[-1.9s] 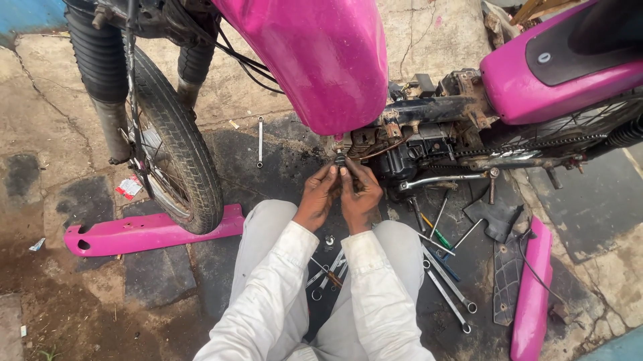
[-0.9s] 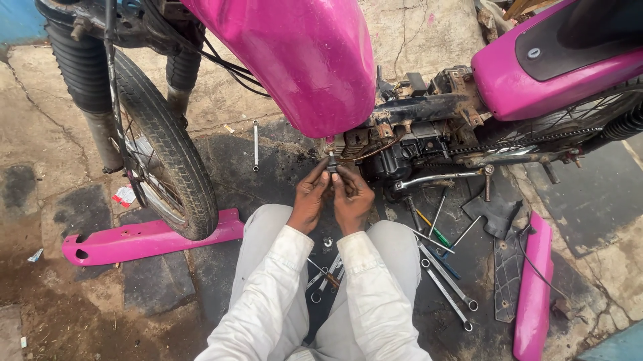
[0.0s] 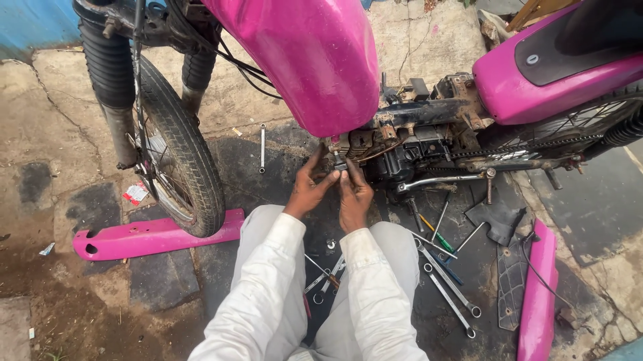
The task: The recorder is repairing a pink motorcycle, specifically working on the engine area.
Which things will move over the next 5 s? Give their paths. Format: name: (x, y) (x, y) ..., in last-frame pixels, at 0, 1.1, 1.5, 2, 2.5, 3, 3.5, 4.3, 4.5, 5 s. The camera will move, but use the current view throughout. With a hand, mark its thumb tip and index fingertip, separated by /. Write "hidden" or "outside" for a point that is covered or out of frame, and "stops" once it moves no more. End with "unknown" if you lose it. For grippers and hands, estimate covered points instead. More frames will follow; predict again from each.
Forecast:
left hand: (337, 172)/(320, 143) (342, 175)/(329, 144) (342, 173)/(329, 145) (340, 171)/(329, 147) (359, 180)/(329, 140) (364, 179)/(334, 138) (357, 170)/(340, 150) (345, 181)/(323, 157) (311, 184)/(313, 181) (308, 184)/(322, 191)
right hand: (343, 175)/(346, 160) (343, 176)/(345, 162) (343, 175)/(344, 161) (343, 175)/(343, 161) (349, 174)/(340, 156) (340, 170)/(337, 157) (338, 172)/(333, 173) (337, 173)/(344, 161) (332, 176)/(347, 164) (330, 173)/(347, 167)

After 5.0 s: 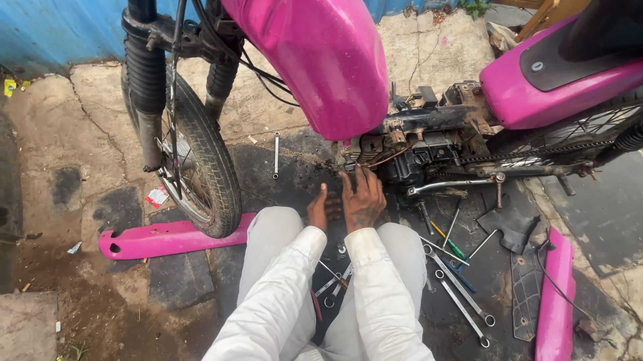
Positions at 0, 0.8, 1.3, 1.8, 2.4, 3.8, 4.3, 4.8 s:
left hand: (322, 186)/(334, 193) (332, 187)/(340, 197) (333, 189)/(342, 199) (335, 190)/(342, 201) (338, 195)/(343, 203) (339, 202)/(344, 203) stops
right hand: (342, 173)/(358, 167) (345, 171)/(355, 169) (345, 167)/(349, 177) (347, 164)/(347, 181) (354, 163)/(345, 175) (350, 165)/(345, 161) (345, 165)/(345, 162) (341, 167)/(349, 168)

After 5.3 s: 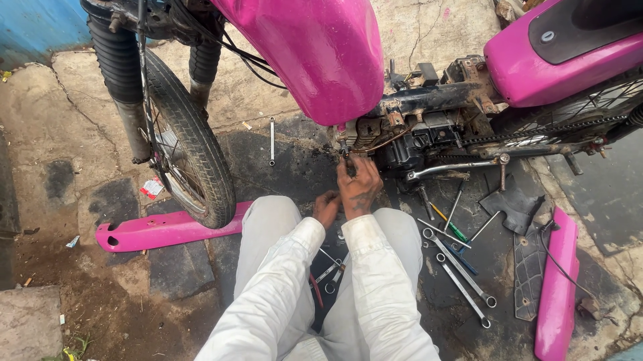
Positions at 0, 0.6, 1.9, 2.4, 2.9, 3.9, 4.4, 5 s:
right hand: (343, 161)/(349, 156) (348, 154)/(351, 153) (349, 161)/(348, 158) (347, 162)/(348, 155) (348, 147)/(331, 156) (335, 148)/(342, 156) (336, 151)/(341, 152) (345, 146)/(343, 141)

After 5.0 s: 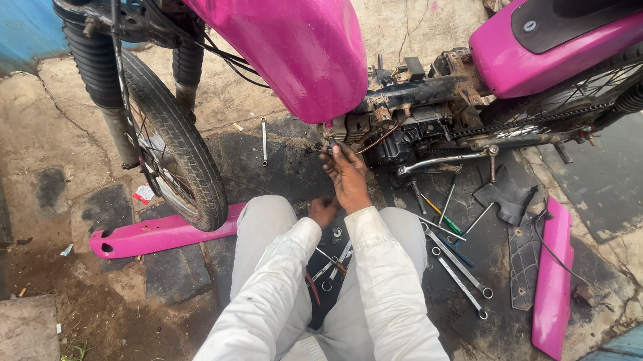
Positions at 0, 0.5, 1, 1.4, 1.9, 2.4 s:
left hand: (338, 199)/(333, 200) (340, 198)/(335, 198) (303, 157)/(308, 163) (332, 130)/(324, 127) (326, 116)/(317, 108) (319, 156)/(323, 146)
right hand: (335, 148)/(333, 143) (336, 151)/(333, 146) (334, 144)/(324, 152) (330, 141)/(321, 153) (356, 189)/(348, 197) (357, 191)/(346, 194)

